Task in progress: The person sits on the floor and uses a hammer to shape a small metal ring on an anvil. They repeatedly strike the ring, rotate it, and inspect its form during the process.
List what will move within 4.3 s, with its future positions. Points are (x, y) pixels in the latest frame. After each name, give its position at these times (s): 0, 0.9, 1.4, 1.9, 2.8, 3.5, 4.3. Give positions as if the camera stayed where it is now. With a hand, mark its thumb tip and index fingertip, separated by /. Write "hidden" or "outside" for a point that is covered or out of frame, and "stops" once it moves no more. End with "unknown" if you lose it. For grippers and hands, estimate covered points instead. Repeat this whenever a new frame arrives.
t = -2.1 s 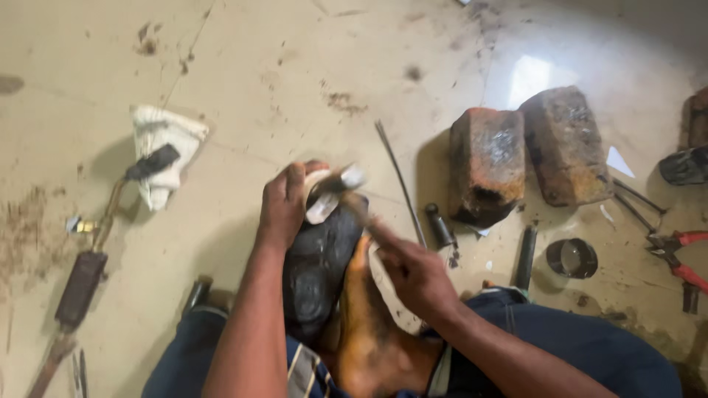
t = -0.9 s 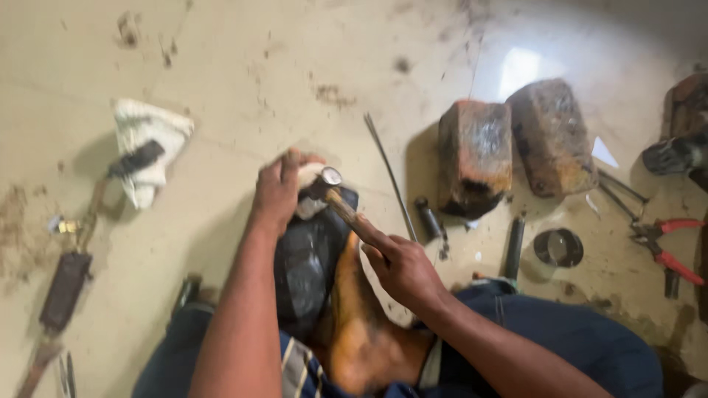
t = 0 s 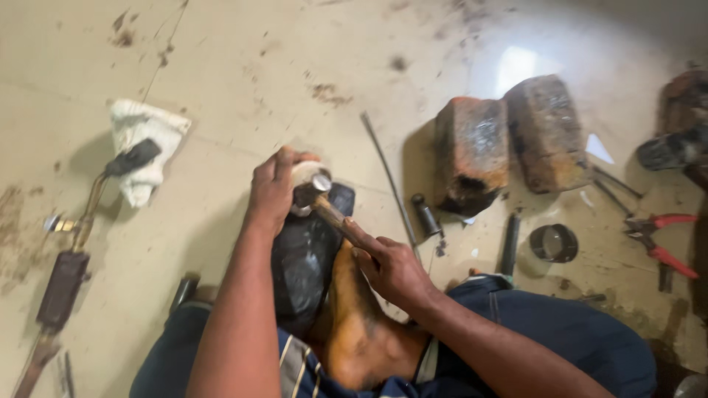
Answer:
wooden-handled hammer: (331, 211) (353, 207) (373, 185) (349, 205) (352, 211) (327, 213) (367, 194)
left hand: (286, 149)/(311, 161) (309, 140)/(319, 158) (315, 135)/(322, 152) (311, 142)/(323, 159) (305, 146)/(317, 160) (292, 146)/(306, 159) (277, 121)/(308, 152)
right hand: (364, 262)/(355, 228) (371, 246)/(364, 213) (381, 233)/(384, 199) (374, 252)/(367, 216) (369, 249)/(362, 235) (356, 265)/(347, 228) (372, 244)/(376, 214)

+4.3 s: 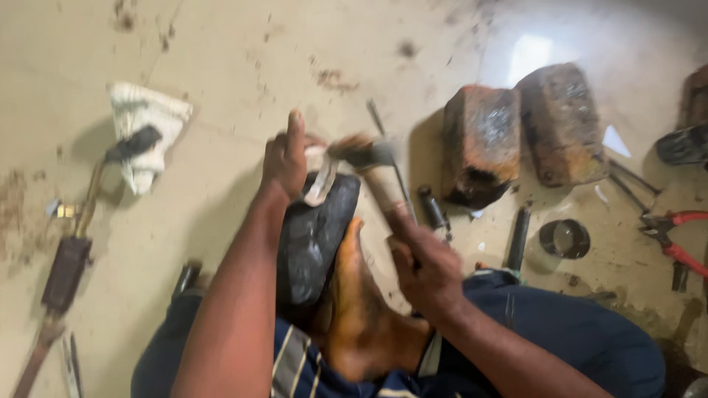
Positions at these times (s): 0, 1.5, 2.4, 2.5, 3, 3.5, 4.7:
wooden-handled hammer: (384, 186) (379, 200) (351, 191) (393, 180) (343, 197) (391, 178) (377, 180)
left hand: (294, 113)/(324, 145) (318, 122)/(340, 149) (294, 129)/(327, 145) (298, 129)/(328, 143) (290, 131)/(323, 140) (297, 124)/(329, 139) (305, 107)/(337, 139)
right hand: (388, 238)/(393, 207) (394, 246)/(399, 209) (377, 253)/(372, 216) (397, 234)/(400, 200) (374, 253)/(366, 214) (396, 228)/(400, 197) (387, 230)/(389, 196)

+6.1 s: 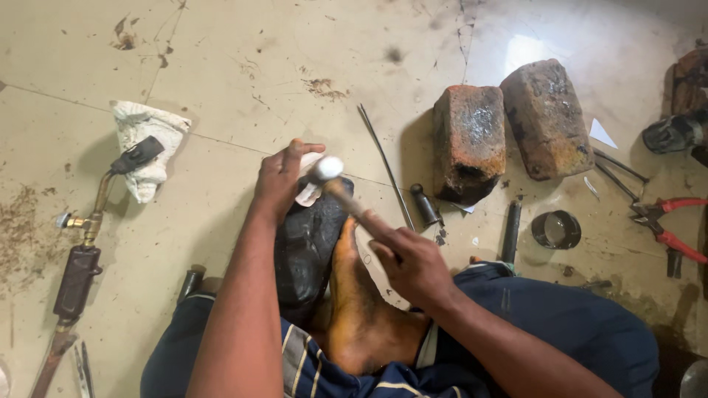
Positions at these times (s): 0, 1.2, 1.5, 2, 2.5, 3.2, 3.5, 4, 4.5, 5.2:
wooden-handled hammer: (346, 199) (359, 191) (362, 194) (356, 201) (362, 198) (381, 182) (384, 189) (387, 193) (342, 201) (353, 188)
silver metal ring: (309, 179) (317, 174) (317, 172) (303, 179) (311, 171) (322, 169) (313, 179) (315, 181) (309, 183) (317, 176)
left hand: (297, 141)/(321, 153) (306, 130)/(329, 152) (315, 125)/(333, 151) (301, 154)/(317, 155) (308, 138)/(320, 143) (322, 131)/(338, 153) (315, 135)/(330, 159) (312, 140)/(329, 160) (305, 142)/(323, 160) (311, 137)/(324, 149)
right hand: (374, 250)/(370, 215) (382, 243)/(378, 211) (387, 244)/(383, 212) (377, 247)/(377, 207) (381, 243)/(385, 211) (387, 229)/(393, 192) (397, 238)/(405, 205) (392, 233)/(400, 198) (379, 253)/(370, 222) (384, 244)/(373, 214)

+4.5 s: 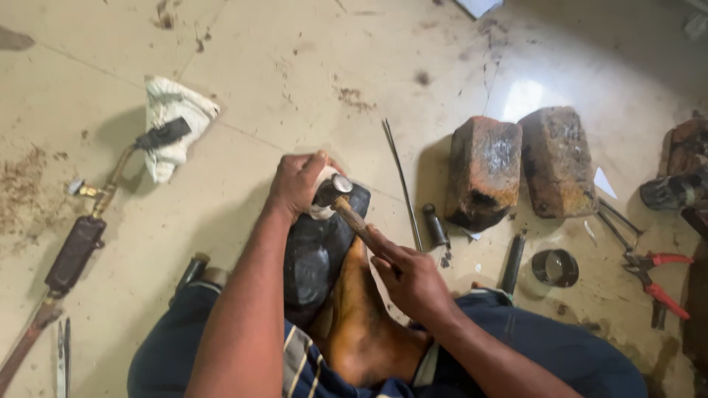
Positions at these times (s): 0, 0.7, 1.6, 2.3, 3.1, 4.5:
wooden-handled hammer: (352, 217) (366, 205) (397, 208) (386, 217) (391, 197) (369, 206)
silver metal ring: (322, 193) (329, 188) (337, 185) (336, 186) (338, 185) (324, 185)
left hand: (325, 154)/(338, 174) (330, 150)/(339, 163) (338, 148)/(335, 161) (344, 150)/(332, 153) (340, 147)/(336, 151) (322, 147)/(335, 165)
right hand: (381, 273)/(376, 241) (388, 265)/(383, 233) (411, 252)/(408, 217) (403, 258)/(390, 235) (398, 256)/(404, 218) (378, 243)/(378, 205)

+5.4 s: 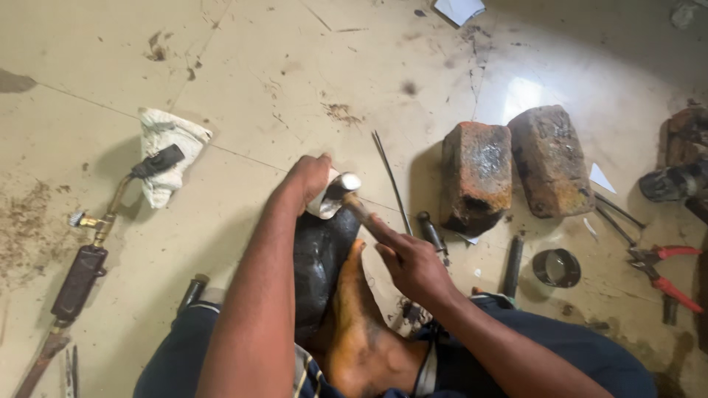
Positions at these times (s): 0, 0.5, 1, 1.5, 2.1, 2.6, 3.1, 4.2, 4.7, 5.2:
wooden-handled hammer: (360, 211) (408, 208) (349, 218) (390, 210) (385, 200) (347, 222) (390, 204) (388, 209) (345, 214) (338, 224)
silver metal ring: (324, 196) (320, 197) (314, 200) (313, 201) (311, 202) (307, 202) (310, 199) (314, 200) (312, 198) (304, 196)
left hand: (329, 151)/(320, 160) (312, 163)/(331, 181) (306, 166)/(327, 183) (296, 166)/(323, 182) (292, 170)/(319, 182) (310, 153)/(319, 181) (285, 142)/(316, 175) (295, 155)/(317, 177) (290, 159)/(316, 174) (307, 160)/(323, 175)
right hand: (382, 257)/(377, 224) (407, 243)/(420, 210) (380, 273)/(370, 242) (394, 245)/(389, 217) (387, 248)/(396, 210) (370, 271)/(363, 233) (393, 253)/(398, 222) (392, 250)/(388, 223) (375, 273)/(364, 235) (363, 272)/(356, 230)

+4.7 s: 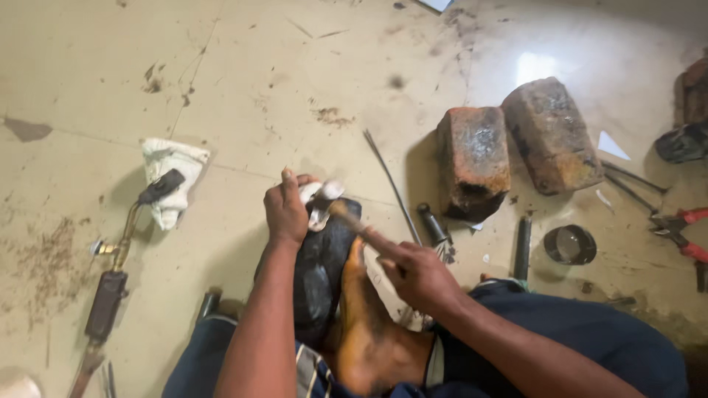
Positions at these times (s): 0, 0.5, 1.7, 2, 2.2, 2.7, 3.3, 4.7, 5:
wooden-handled hammer: (348, 218) (342, 228) (343, 223) (347, 229) (382, 196) (335, 230) (384, 196) (341, 224) (352, 225)
left hand: (288, 170)/(316, 182) (305, 170)/(324, 181) (289, 169)/(315, 179) (285, 178)/(310, 183) (281, 178)/(308, 181) (292, 153)/(315, 187) (286, 165)/(311, 183) (291, 160)/(315, 185) (286, 165)/(316, 187)
right hand: (384, 272)/(370, 236) (372, 273)/(361, 232) (375, 264)/(361, 231) (374, 263)/(361, 247) (389, 248)/(387, 218) (366, 270)/(347, 225) (395, 239)/(390, 208) (375, 264)/(361, 232) (377, 262)/(363, 227)

